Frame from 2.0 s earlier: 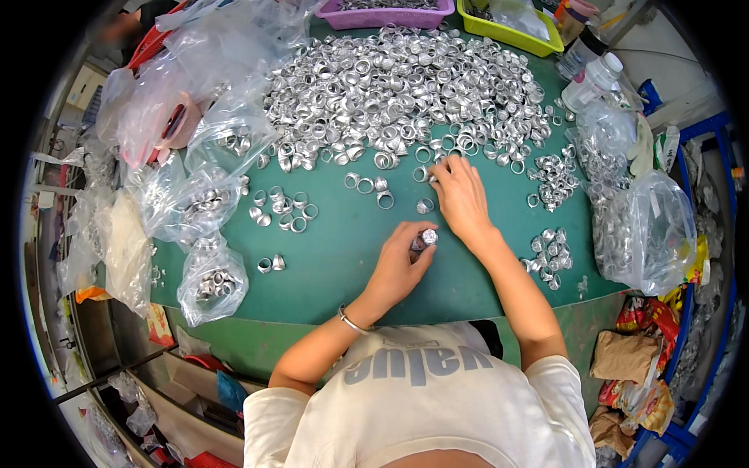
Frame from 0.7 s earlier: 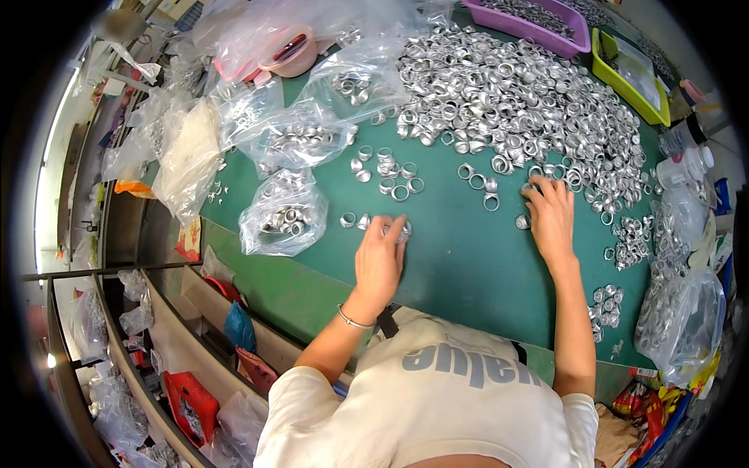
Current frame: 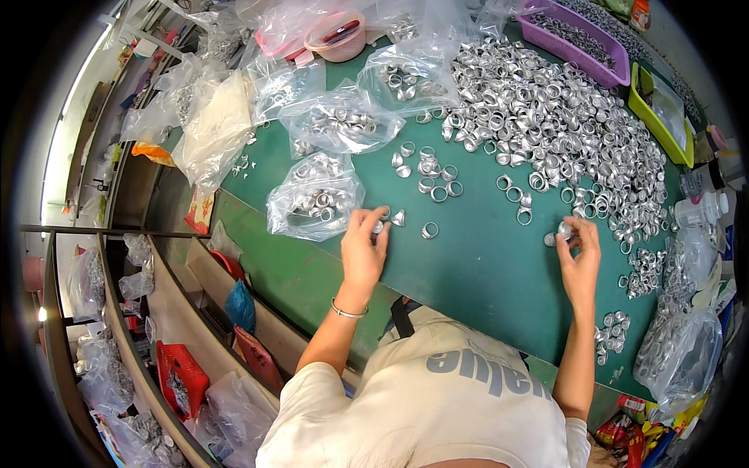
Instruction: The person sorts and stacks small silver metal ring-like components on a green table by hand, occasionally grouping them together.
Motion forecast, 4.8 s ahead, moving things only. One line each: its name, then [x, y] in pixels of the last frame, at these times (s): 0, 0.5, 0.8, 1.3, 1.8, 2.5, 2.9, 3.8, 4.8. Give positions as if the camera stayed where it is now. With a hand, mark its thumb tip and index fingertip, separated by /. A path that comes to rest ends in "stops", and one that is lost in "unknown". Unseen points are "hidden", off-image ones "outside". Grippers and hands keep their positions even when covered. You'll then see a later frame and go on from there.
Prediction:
bunch of silver rings: [378, 227] [399, 234] [425, 241] [467, 283] [477, 276] [503, 250] [493, 268] [495, 246] [485, 236]
silver ring: [431, 230] [431, 230] [438, 232] [452, 243] stops
silver ring: [565, 230] [495, 259] [492, 264] [486, 276] [489, 273] hidden hidden hidden hidden
silver ring: [524, 216] [524, 216] [524, 216] [524, 216] [524, 215] [518, 247] hidden hidden hidden
silver ring: [525, 200] [525, 200] [525, 200] [525, 200] [525, 200] [525, 200] [527, 205] [518, 243] hidden
silver ring: [514, 194] [514, 194] [514, 194] [514, 194] [514, 194] [514, 194] [514, 194] [514, 194] [515, 230]
left hand: [387, 226]/[385, 209] [411, 233]/[407, 215] [434, 244]/[431, 228] [481, 289]/[485, 261] [489, 283]/[495, 265] [518, 262]/[517, 233] [505, 252]/[512, 256] [517, 255]/[514, 229] [506, 242]/[505, 226]
right hand: [560, 238]/[565, 218] [506, 249]/[486, 250] [501, 253]/[483, 257] [492, 261]/[488, 268] [522, 217]/[537, 194] [517, 259]/[537, 225] [532, 210]/[534, 194] [526, 236]/[511, 235] [519, 232]/[522, 222]

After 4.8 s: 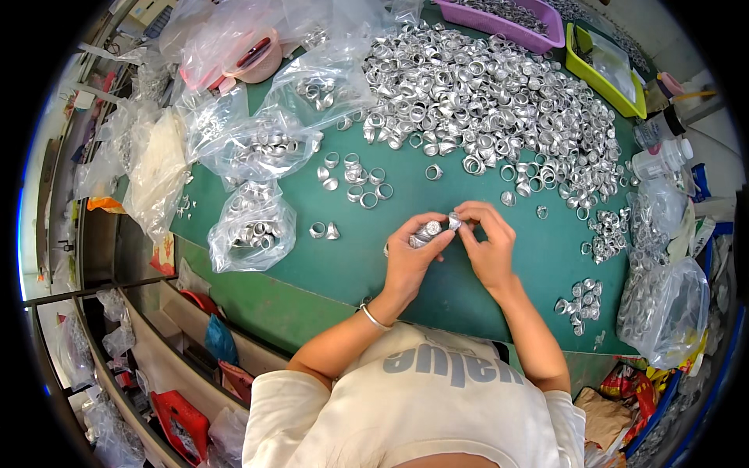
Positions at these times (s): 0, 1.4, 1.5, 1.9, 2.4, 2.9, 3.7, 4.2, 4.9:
bunch of silver rings: [425, 233] [419, 264] [416, 265] [412, 249] [432, 243] [489, 249] hidden hidden hidden
silver ring: [454, 221] [398, 194] stops
silver ring: [433, 172] [433, 172] [435, 174] [444, 181] [450, 234] hidden hidden hidden hidden
left hand: [448, 234]/[445, 218] [438, 261]/[441, 255] [437, 261]/[439, 257] [437, 243]/[433, 228] [456, 244]/[450, 221] [506, 249]/[508, 242] [555, 319]/[595, 284] [556, 317]/[597, 287] [554, 314]/[590, 293]
right hand: [460, 221]/[461, 211] [400, 204]/[400, 183] [414, 190]/[419, 171] [438, 194]/[446, 178] [453, 249]/[450, 222] [528, 276]/[534, 257] [593, 303]/[597, 288] [588, 299]/[595, 288] [580, 293]/[595, 283]

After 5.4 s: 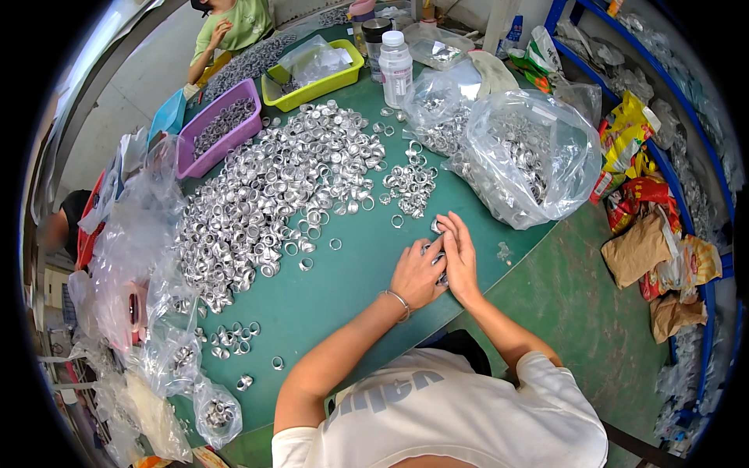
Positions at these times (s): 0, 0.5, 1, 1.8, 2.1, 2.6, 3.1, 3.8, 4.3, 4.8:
cluster of silver rings: [440, 257] [439, 254] [432, 254] [512, 174] [531, 153] hidden hidden hidden hidden hidden
left hand: [443, 281]/[450, 250] [446, 272]/[448, 241] [440, 263]/[436, 236] [502, 190]/[521, 152] [527, 157]/[535, 118] [372, 240]/[369, 218] [377, 266]/[381, 254] [414, 275]/[418, 255] [333, 283]/[322, 264] [308, 356]/[288, 346]
right hand: [446, 233]/[448, 213] [447, 230]/[448, 210] [439, 234]/[435, 218] [533, 152]/[529, 136] [540, 129]/[538, 119] [436, 288]/[429, 242] [407, 276]/[407, 267] [426, 237]/[415, 236] [521, 145]/[524, 138] [357, 297]/[345, 282]

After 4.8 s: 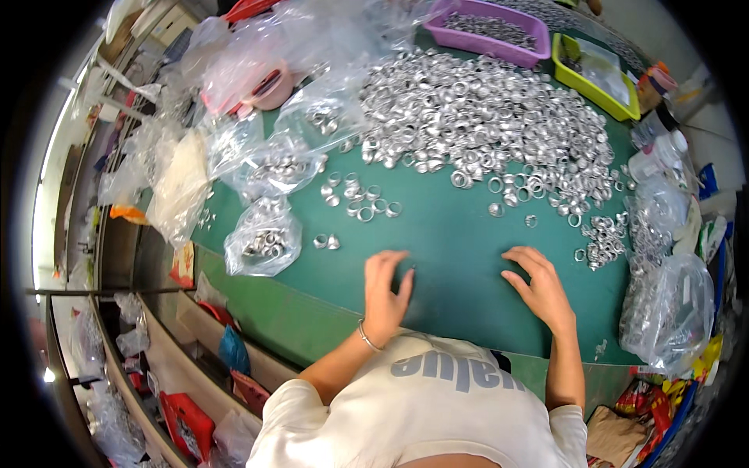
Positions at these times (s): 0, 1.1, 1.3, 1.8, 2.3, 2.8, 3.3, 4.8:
silver ring: hidden hidden hidden hidden [506, 250] [504, 265] [502, 277] [338, 247]
handful of silver rings: hidden [501, 183] [499, 179] [492, 191] [482, 239] [481, 245] [471, 240] [471, 240]
left hand: [412, 275]/[408, 253] [482, 205]/[474, 161] [489, 191]/[477, 152] [479, 193]/[480, 163] [465, 268]/[487, 257] [471, 271]/[477, 238] [487, 292]/[496, 261] [339, 260]/[334, 240]
right hand: [507, 274]/[510, 255] [529, 188]/[549, 167] [504, 194]/[526, 173] [487, 207]/[499, 183] [514, 262]/[514, 251] [503, 273]/[513, 252] [519, 266]/[505, 267] [486, 289]/[487, 267]

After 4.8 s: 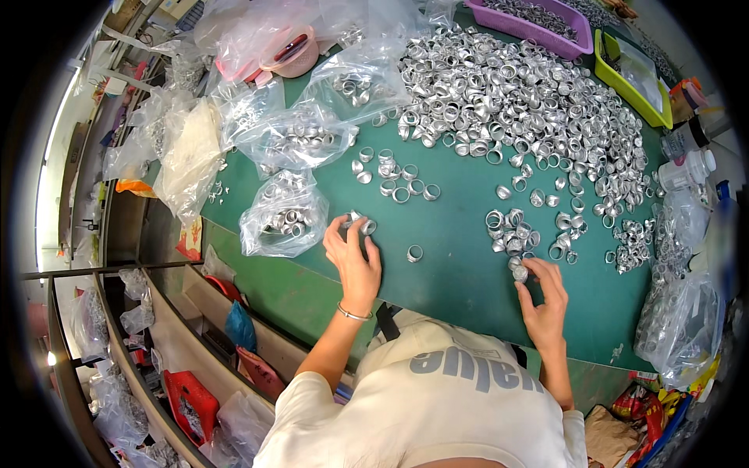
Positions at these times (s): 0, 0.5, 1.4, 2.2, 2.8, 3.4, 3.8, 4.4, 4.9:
silver ring: [520, 273] [477, 284] hidden hidden hidden hidden hidden hidden hidden
silver ring: hidden hidden hidden hidden [546, 282] [566, 277] [588, 289] [608, 301] [610, 305]
silver ring: hidden hidden hidden [504, 236] [543, 274] [544, 283] [542, 289] [610, 302] [607, 294]
left hand: [367, 241]/[363, 219] [470, 299]/[477, 275] [454, 267]/[459, 247] [494, 250]/[509, 237] [539, 298]/[546, 265] [530, 297]/[543, 268] [531, 299]/[552, 274] [553, 226]/[562, 209] [547, 238]/[554, 233]
right hand: [521, 284]/[525, 262] [479, 295]/[486, 262] [501, 273]/[508, 263] [570, 273]/[583, 258] [540, 283]/[547, 268] [560, 288]/[562, 284] [532, 303]/[538, 299] [599, 315]/[613, 304] [565, 230]/[570, 215]

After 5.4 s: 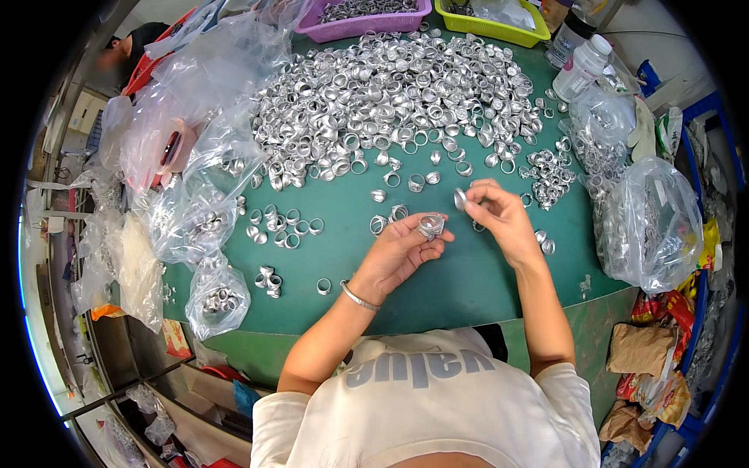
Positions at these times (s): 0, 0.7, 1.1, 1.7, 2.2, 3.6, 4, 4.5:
silver ring: [431, 226] [436, 237] [437, 245] [346, 286] [344, 277] [315, 262] [317, 292] hidden
silver ring: [461, 200] [476, 239] [467, 249] [337, 235] [321, 237] stops
left hand: [430, 225]/[444, 218] [427, 236]/[450, 240] [430, 243]/[450, 247] [346, 285]/[350, 269] [340, 274]/[356, 273] [322, 264]/[330, 257] [308, 291]/[314, 277] [330, 294]/[337, 274]
right hand: [465, 204]/[462, 199] [489, 227]/[475, 235] [478, 235]/[465, 244] [341, 246]/[344, 233] [349, 285]/[330, 263] [501, 242]/[505, 219] [504, 255]/[499, 228] [426, 250]/[418, 232]

